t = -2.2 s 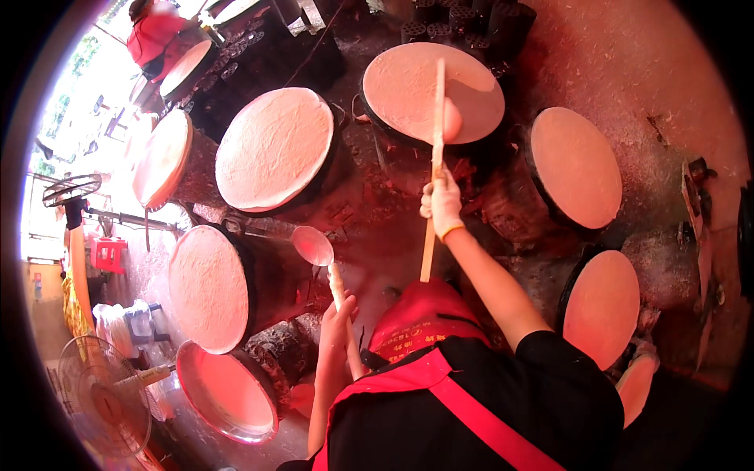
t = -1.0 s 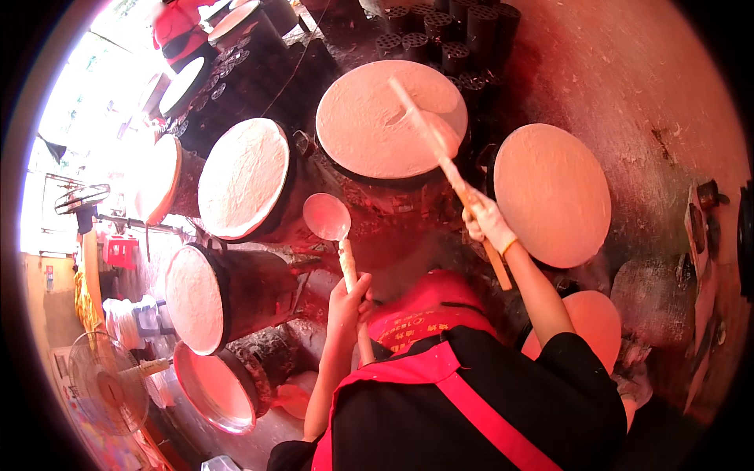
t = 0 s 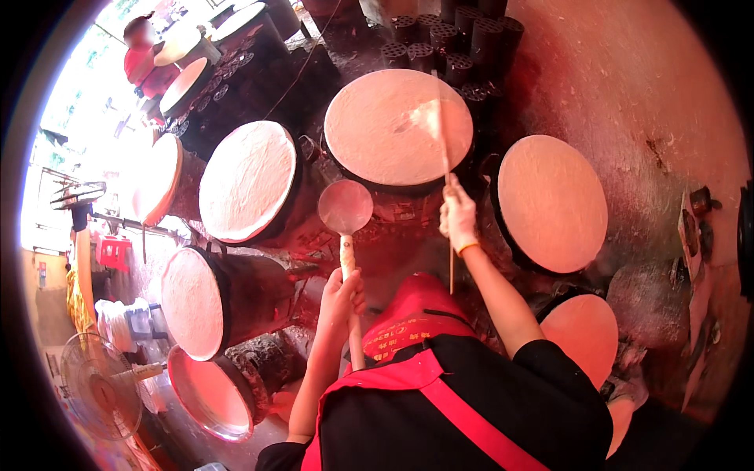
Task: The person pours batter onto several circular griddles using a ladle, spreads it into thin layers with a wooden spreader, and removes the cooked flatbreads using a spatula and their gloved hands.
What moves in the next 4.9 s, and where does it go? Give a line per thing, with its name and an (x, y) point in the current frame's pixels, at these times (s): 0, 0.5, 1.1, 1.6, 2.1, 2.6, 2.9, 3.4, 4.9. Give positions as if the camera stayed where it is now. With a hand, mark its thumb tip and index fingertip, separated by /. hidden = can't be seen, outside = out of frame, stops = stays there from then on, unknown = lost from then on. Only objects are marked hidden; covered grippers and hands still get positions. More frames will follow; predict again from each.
metal ladle with pale handle: (348, 253) (358, 224) (356, 178) (296, 313) (245, 364) (220, 368) (207, 360) (184, 346) (184, 362)
long flat wooden spreader: (447, 174) (448, 181) (465, 159) (441, 207) (245, 252) (238, 226) (212, 195) (210, 229) (145, 100)
thin round flatbread: (247, 180) (247, 180) (247, 180) (247, 180) (247, 180) (241, 187) (235, 195) (241, 186) (155, 145)
left hand: (358, 273)/(358, 274) (369, 235)/(367, 242) (364, 184)/(369, 187) (306, 318)/(304, 323) (252, 369)/(256, 365) (224, 374)/(226, 364) (211, 365)/(214, 356) (187, 351)/(191, 343) (188, 367)/(189, 359)
right hand: (446, 186)/(448, 176) (465, 195)/(460, 184) (464, 178)/(459, 172) (444, 240)/(448, 224) (274, 233)/(266, 224) (254, 190)/(254, 191) (215, 193)/(225, 187) (224, 214)/(229, 209) (134, 107)/(141, 105)

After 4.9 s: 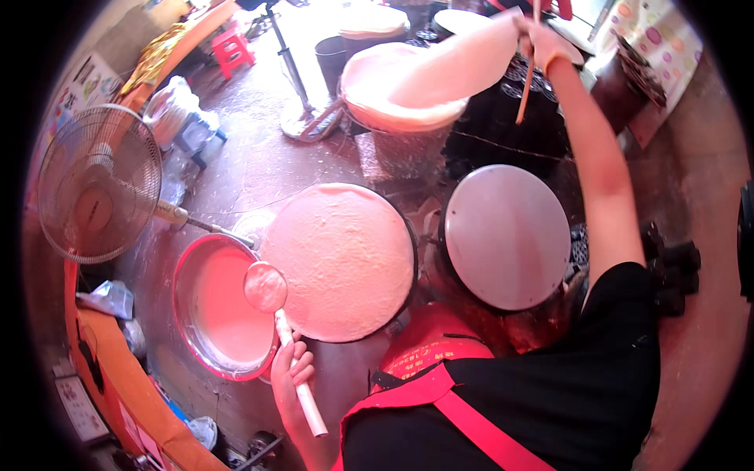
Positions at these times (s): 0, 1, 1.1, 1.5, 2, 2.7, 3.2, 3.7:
metal ladle with pale handle: (283, 330) (266, 375) (255, 380) (227, 351) (243, 322) (113, 344) (183, 362) (234, 377)
long flat wooden spreader: (534, 41) (410, 124) (414, 130) (325, 231) (254, 320) (232, 277) (388, 314) (491, 333)
thin round flatbread: (459, 65) (407, 86) stops
left hand: (287, 343)/(295, 333) (267, 393)/(278, 378) (253, 398)/(264, 384) (229, 359)/(228, 345) (237, 318)/(243, 320) (116, 345)/(129, 347) (189, 375)/(199, 374) (225, 378)/(241, 386)
right hand: (517, 23)/(521, 35) (395, 112)/(385, 124) (406, 116)/(391, 124) (328, 262)/(326, 262) (277, 335)/(262, 318) (292, 318)/(267, 297) (402, 349)/(403, 325) (494, 359)/(493, 344)

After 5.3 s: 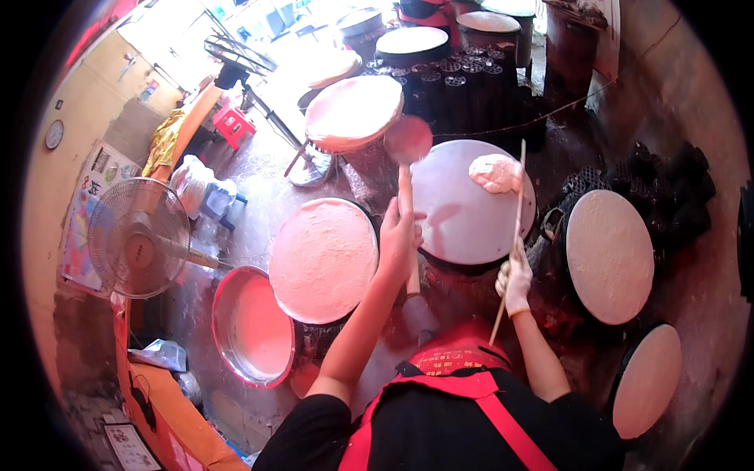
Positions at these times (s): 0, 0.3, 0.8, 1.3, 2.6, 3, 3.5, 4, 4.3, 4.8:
metal ladle with pale handle: (405, 188) (379, 277) (366, 298) (374, 304) (406, 331) (399, 299) (325, 338) (315, 353) (325, 351) (366, 340)
long flat wooden spreader: (517, 235) (499, 224) (491, 208) (485, 224) (485, 213) (512, 234) (423, 240) (439, 268) (427, 263) (472, 270)
left hand: (414, 206)/(419, 204) (407, 297)/(400, 309) (384, 320)/(391, 327) (389, 317)/(392, 331) (426, 342)/(437, 343) (411, 318)/(423, 322) (329, 359)/(350, 363) (329, 374)/(339, 376) (337, 373)/(348, 374) (380, 360)/(390, 363)
right hand: (514, 252)/(519, 237) (503, 237)/(506, 221) (496, 216)/(495, 205) (499, 235)/(493, 224) (510, 221)/(499, 215) (526, 257)/(521, 249) (427, 255)/(421, 250) (440, 277)/(445, 266) (430, 269)/(429, 262) (478, 280)/(473, 270)

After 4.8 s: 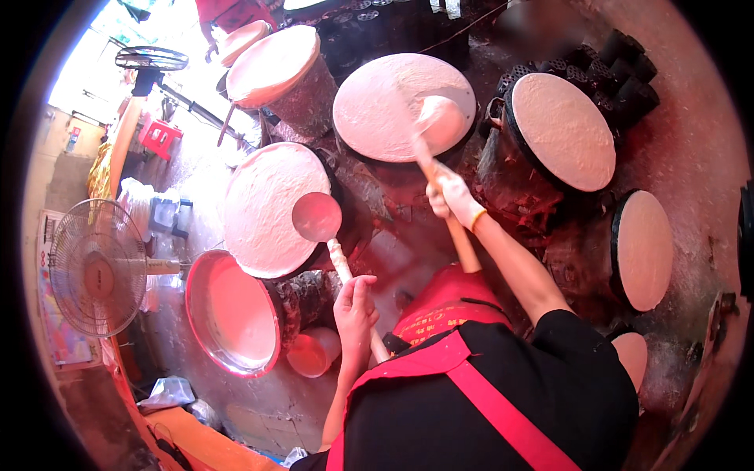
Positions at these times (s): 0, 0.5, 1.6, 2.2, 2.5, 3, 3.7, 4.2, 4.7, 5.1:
metal ladle with pale handle: (339, 261) (382, 221) (403, 200) (411, 157) (401, 198) (340, 310) (252, 373) (229, 322) (204, 259) (201, 221)
long flat wooden spreader: (429, 167) (467, 121) (463, 138) (475, 143) (455, 176) (384, 179) (247, 273) (279, 109) (327, 6) (331, 39)
thin round flatbread: (276, 210) (276, 210) (276, 210) (276, 210) (276, 210) (276, 210) (272, 216) (244, 119) (281, 52) (275, 67)
left hand: (361, 280)/(373, 280) (387, 246)/(394, 237) (415, 202)/(416, 208) (418, 157)/(418, 163) (408, 201)/(411, 205) (348, 316)/(354, 311) (259, 376)/(263, 372) (235, 329)/(240, 322) (207, 279)/(213, 260) (205, 237)/(215, 225)
right hand: (438, 174)/(430, 168) (473, 128)/(466, 123) (486, 151)/(477, 143) (492, 151)/(482, 145) (483, 188)/(478, 175) (409, 213)/(404, 199) (268, 259)/(271, 254) (196, 87)/(201, 84) (311, 20)/(318, 28) (320, 43)/(331, 53)

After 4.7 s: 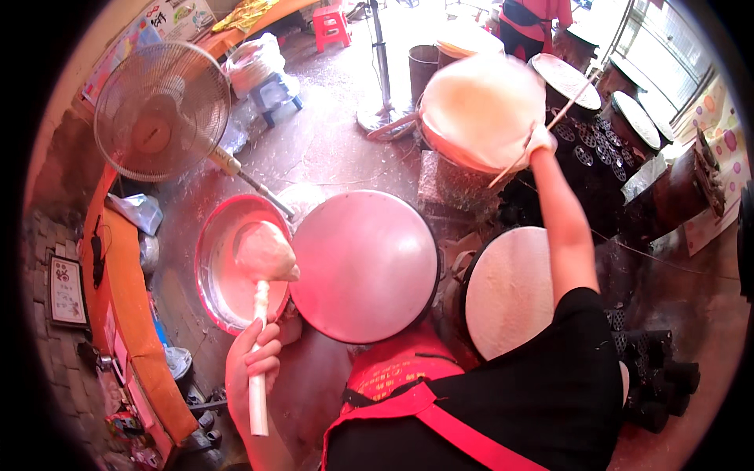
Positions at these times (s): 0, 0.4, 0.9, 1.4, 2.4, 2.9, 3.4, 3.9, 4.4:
metal ladle with pale handle: (262, 301) (289, 294) (364, 241) (297, 233) (259, 345) (282, 367) (284, 387) (281, 395) (267, 353)
long flat wooden spreader: (556, 118) (531, 153) (456, 271) (385, 296) (369, 302) (377, 281) (394, 267) (376, 303) (384, 359)
thin round flatbread: (483, 108) (467, 122) stops
left hand: (251, 321)/(271, 317) (285, 324)/(302, 317) (351, 268)/(351, 259) (295, 259)/(295, 242) (264, 351)/(274, 356) (284, 369)/(294, 378) (292, 385)/(301, 388) (289, 396)/(299, 399) (271, 358)/(280, 366)
right hand: (534, 113)/(531, 126) (521, 148)/(519, 163) (458, 298)/(457, 282) (381, 314)/(393, 297) (368, 309)/(374, 293) (386, 291)/(385, 280) (406, 278)/(401, 267) (404, 314)/(394, 304) (408, 389)/(407, 376)

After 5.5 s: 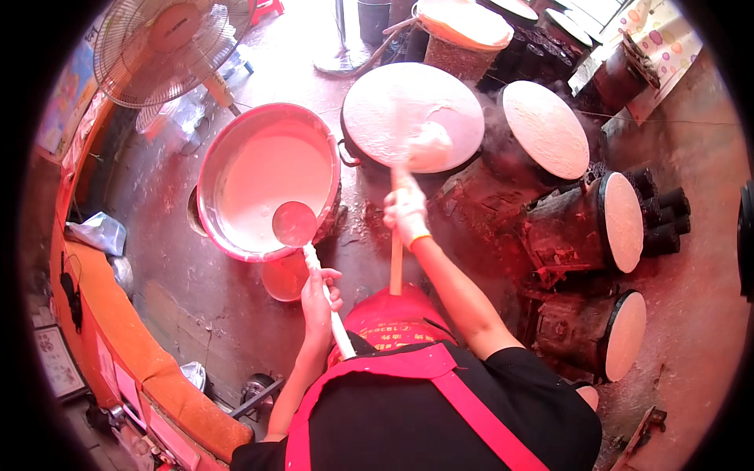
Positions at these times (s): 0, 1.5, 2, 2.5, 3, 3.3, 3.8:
metal ladle with pale handle: (312, 261) (374, 204) (358, 211) (373, 153) (344, 166) (306, 223) (318, 205)
long flat wooden spreader: (399, 183) (452, 165) (461, 168) (449, 204) (456, 185) (459, 201) (508, 227)
left hand: (312, 268)/(336, 275) (387, 221)/(386, 226) (370, 229)/(363, 234) (383, 163)/(379, 166) (348, 171)/(344, 176) (312, 232)/(312, 235) (321, 216)/(322, 219)
right hand: (401, 186)/(400, 175) (455, 178)/(455, 166) (463, 168)/(463, 159) (445, 221)/(450, 210) (451, 200)/(452, 191) (457, 236)/(466, 224) (501, 257)/(508, 245)

